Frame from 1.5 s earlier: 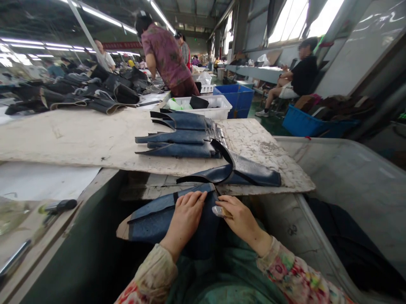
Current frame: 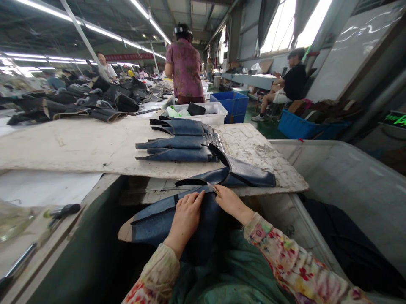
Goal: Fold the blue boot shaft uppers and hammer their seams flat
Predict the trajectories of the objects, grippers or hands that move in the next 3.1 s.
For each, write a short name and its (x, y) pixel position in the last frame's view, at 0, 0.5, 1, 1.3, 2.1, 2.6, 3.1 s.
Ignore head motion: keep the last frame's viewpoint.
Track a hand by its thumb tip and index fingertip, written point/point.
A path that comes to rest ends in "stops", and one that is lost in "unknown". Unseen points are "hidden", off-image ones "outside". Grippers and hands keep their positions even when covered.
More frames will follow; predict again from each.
small metal thread snips: (213, 188) (221, 200) (224, 201) (223, 196) (221, 189) (212, 184) (215, 183)
left hand: (198, 204)/(204, 192) (197, 207)/(205, 196) (211, 203)/(212, 193) (214, 203)/(213, 192) (210, 204)/(213, 196) stops
right hand: (219, 195)/(210, 191) (219, 202)/(219, 205) (220, 202)/(218, 203) (220, 199)/(215, 196) (216, 193)/(216, 194) (211, 190)/(215, 192) (210, 190)/(215, 190)

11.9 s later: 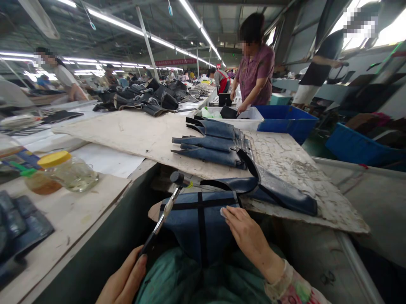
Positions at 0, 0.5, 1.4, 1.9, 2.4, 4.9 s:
blue boot shaft upper: (200, 223) (200, 226) hidden hidden hidden (290, 121)
black-handled hammer: (160, 223) (197, 228) (135, 247) (94, 233) (95, 195) (95, 195)
left hand: (148, 260)/(151, 250) (181, 252)/(183, 243) (113, 288)/(125, 275) (77, 265)/(85, 250) (126, 219)/(131, 209) (148, 196)/(157, 183)
right hand: (228, 220)/(220, 211) (232, 229)/(222, 217) unknown

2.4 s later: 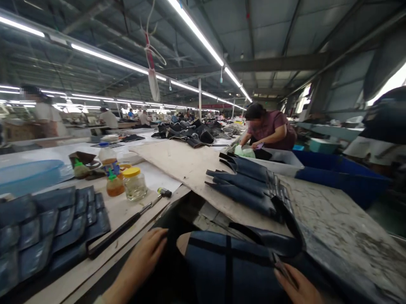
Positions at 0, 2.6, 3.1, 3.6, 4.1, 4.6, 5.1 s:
blue boot shaft upper: (308, 260) (308, 260) (308, 260) (308, 260) (308, 260) (370, 283) outside
left hand: (162, 240)/(167, 231) (198, 224)/(202, 213) (225, 233)/(228, 232) (227, 236)/(229, 239) (227, 236)/(229, 238) (227, 236)/(228, 240) (244, 250)/(245, 242)

